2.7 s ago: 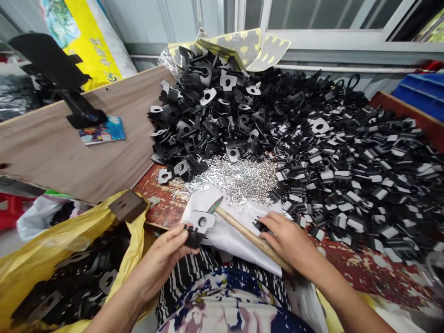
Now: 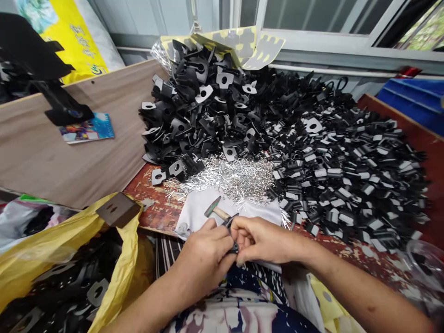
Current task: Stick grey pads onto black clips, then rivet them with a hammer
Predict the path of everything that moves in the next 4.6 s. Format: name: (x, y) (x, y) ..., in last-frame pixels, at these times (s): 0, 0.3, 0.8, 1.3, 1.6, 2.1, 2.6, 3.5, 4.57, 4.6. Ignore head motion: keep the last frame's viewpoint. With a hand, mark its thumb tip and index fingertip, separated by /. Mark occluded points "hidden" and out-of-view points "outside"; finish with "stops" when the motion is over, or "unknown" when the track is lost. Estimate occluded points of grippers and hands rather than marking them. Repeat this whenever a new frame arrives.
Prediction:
wooden-handled hammer with green head: (222, 214) (222, 214) (222, 214) (222, 214) (222, 214) hidden hidden (240, 223) (231, 225) (228, 228)
black clip plate with grey pad: (231, 233) (229, 236) (218, 222) (217, 220) (213, 218) (206, 213) (209, 209) (187, 255) (199, 251) (200, 251)
small black hinge clip: (234, 248) (232, 250) (210, 232) (206, 232) (202, 230) (202, 228) (195, 233) (186, 240) (193, 235) (193, 234)
silver rivet pin: hidden hidden hidden hidden (262, 198) (201, 226) hidden hidden hidden hidden
left hand: (231, 249)/(227, 257) (229, 253)/(227, 262) (215, 230)/(208, 241) (207, 227)/(208, 233) (195, 222)/(205, 226) (197, 214)/(203, 220) (201, 217)/(197, 226) (184, 242)/(185, 240) (190, 229)/(197, 239) (189, 230)/(196, 239)
right hand: (242, 258)/(237, 243) (238, 260)/(233, 245) (256, 202)/(259, 206) (257, 203)/(260, 208) (262, 202)/(259, 206) (210, 224)/(202, 222) (197, 229)/(199, 237) (248, 230)/(250, 229) (241, 242)/(224, 224) (241, 243)/(223, 225)

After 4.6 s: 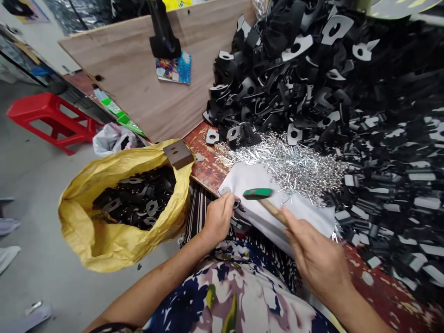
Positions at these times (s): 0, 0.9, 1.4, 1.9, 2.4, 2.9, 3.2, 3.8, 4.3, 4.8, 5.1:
wooden-handled hammer with green head: (277, 214) (277, 210) (280, 212) (295, 224) stops
black clip plate with grey pad: (234, 133) (234, 133) (229, 134) (232, 156) (237, 184) (228, 183) (247, 202) (263, 219) (276, 190) (309, 192) (300, 192)
small black hinge clip: hidden hidden hidden hidden (385, 188) (307, 210) (302, 209) (304, 210) (332, 211) (327, 208) (340, 213)
left hand: (235, 197)/(237, 209) (155, 175)/(158, 176) (239, 147)/(232, 147) unknown
right hand: (286, 233)/(276, 209) (284, 216)/(279, 205) (280, 216)/(278, 208) (395, 185)/(386, 183) (390, 190)/(378, 188) (313, 214)/(308, 203) (313, 216)/(304, 212) (310, 220)/(307, 217) (330, 212)/(328, 203) (326, 215)/(319, 205) (333, 214)/(332, 202)

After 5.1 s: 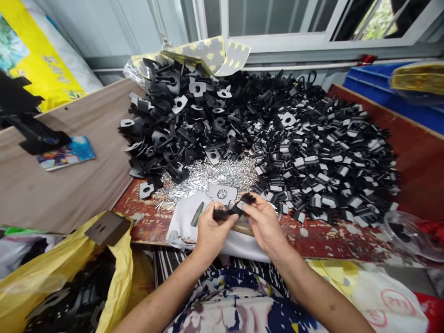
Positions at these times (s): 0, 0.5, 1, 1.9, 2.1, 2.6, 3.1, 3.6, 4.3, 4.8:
black clip plate with grey pad: (222, 200) (234, 200) (230, 196) (205, 204) (213, 224) (219, 228) (220, 235) (198, 235) (177, 229) (194, 221)
small black hinge clip: (246, 201) (257, 204) (244, 209) (258, 202) (250, 195) (251, 207) (222, 224) (200, 226) (174, 241) (191, 232)
left hand: (234, 215)/(223, 221) (249, 218)/(230, 221) (244, 211)/(228, 214) (200, 204)/(202, 207) (204, 232)/(207, 225) (218, 239)/(215, 245) (218, 232)/(222, 232) (198, 232)/(203, 235) (171, 233)/(174, 247) (200, 227)/(194, 241)
right hand: (239, 205)/(241, 196) (254, 205)/(255, 197) (258, 236)/(245, 237) (252, 211)/(260, 197) (247, 208)/(250, 195) (251, 212)/(240, 202) (229, 222)/(212, 215) (207, 230)/(193, 225) (196, 182)/(196, 185) (206, 213)/(200, 216)

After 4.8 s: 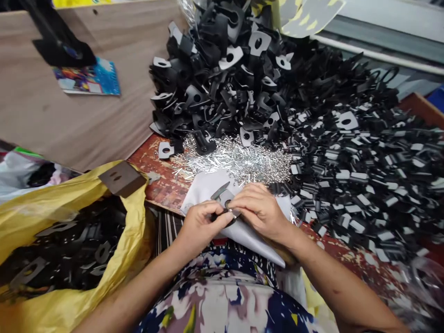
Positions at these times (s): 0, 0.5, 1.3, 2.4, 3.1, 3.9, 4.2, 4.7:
wooden-handled hammer with green head: (250, 221) (250, 221) (250, 221) (250, 221) (250, 221) (252, 220) (235, 231) (240, 220)
black clip plate with grey pad: (225, 205) (229, 209) (231, 205) (229, 205) (223, 228) (207, 235) (205, 238) (202, 237)
small black hinge clip: (221, 216) (220, 221) (221, 217) hidden (225, 217) (205, 219) (203, 220) (200, 220)
left hand: (232, 214)/(221, 226) (225, 216)/(219, 225) (221, 202)/(225, 213) (225, 206)/(218, 216) (219, 212)/(222, 222) (202, 214)/(208, 216) (196, 213)/(207, 218) (193, 214)/(200, 219)
right hand: (240, 202)/(233, 202) (258, 200)/(255, 203) (255, 218)/(242, 220) (224, 221)/(216, 228) (234, 223)/(239, 232) (264, 231)/(255, 213) (262, 241)/(248, 223) (251, 231)/(241, 213)

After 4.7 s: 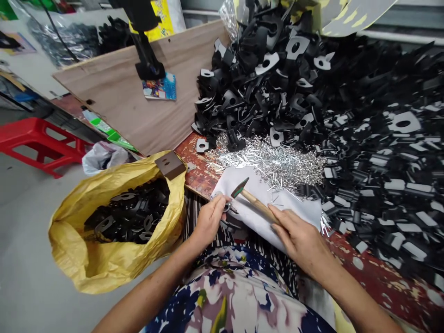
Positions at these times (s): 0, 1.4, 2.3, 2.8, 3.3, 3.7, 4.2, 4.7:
wooden-handled hammer with green head: (265, 211) (251, 188) stops
black clip plate with grey pad: (235, 142) (248, 193) (290, 219) (285, 211) (270, 208) (271, 207) (272, 212) (272, 204)
small black hinge clip: hidden hidden (295, 210) (286, 220) (269, 218) (273, 223) (278, 231) (271, 219)
silver rivet pin: hidden hidden hidden hidden hidden (293, 225) (287, 235) (283, 217)
left hand: (223, 198)/(227, 206) (247, 188)/(240, 201) (300, 218)/(297, 221) (289, 224)/(284, 226) (271, 220)/(265, 222) (277, 230)/(271, 229) (280, 237)/(269, 238) (279, 223)/(270, 228)
right hand: (276, 225)/(266, 206) (308, 192)/(299, 182) (301, 211)/(290, 203) (291, 225)/(282, 214) (304, 200)/(307, 205) (300, 225)/(298, 229) (288, 232)/(286, 234) (292, 230)/(278, 220)

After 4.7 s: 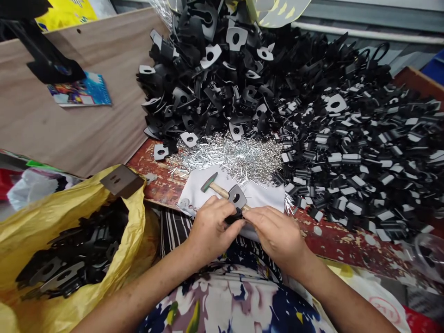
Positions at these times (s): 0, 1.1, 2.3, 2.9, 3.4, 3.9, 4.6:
wooden-handled hammer with green head: (223, 192) (223, 192) (223, 192) (223, 192) (223, 192) (223, 192) (238, 204)
black clip plate with grey pad: (236, 200) (224, 203) (225, 192) (217, 191) (221, 198) (227, 190) (182, 227)
small black hinge clip: (234, 216) (213, 213) (218, 209) (209, 207) (214, 211) (218, 203) (176, 213)
silver rivet pin: (243, 212) hidden (219, 204) (207, 200) (222, 209) hidden hidden
left hand: (242, 218)/(234, 226) (215, 208)/(210, 216) (215, 193)/(220, 201) (210, 194)/(212, 200) (216, 195)/(218, 203) (218, 193)/(218, 198) (173, 214)/(178, 211)
right hand: (253, 222)/(238, 217) (250, 195)/(244, 199) (226, 203)/(226, 210) (217, 206)/(212, 209) (224, 208)/(213, 202) (224, 207)/(226, 217) (239, 210)/(245, 209)

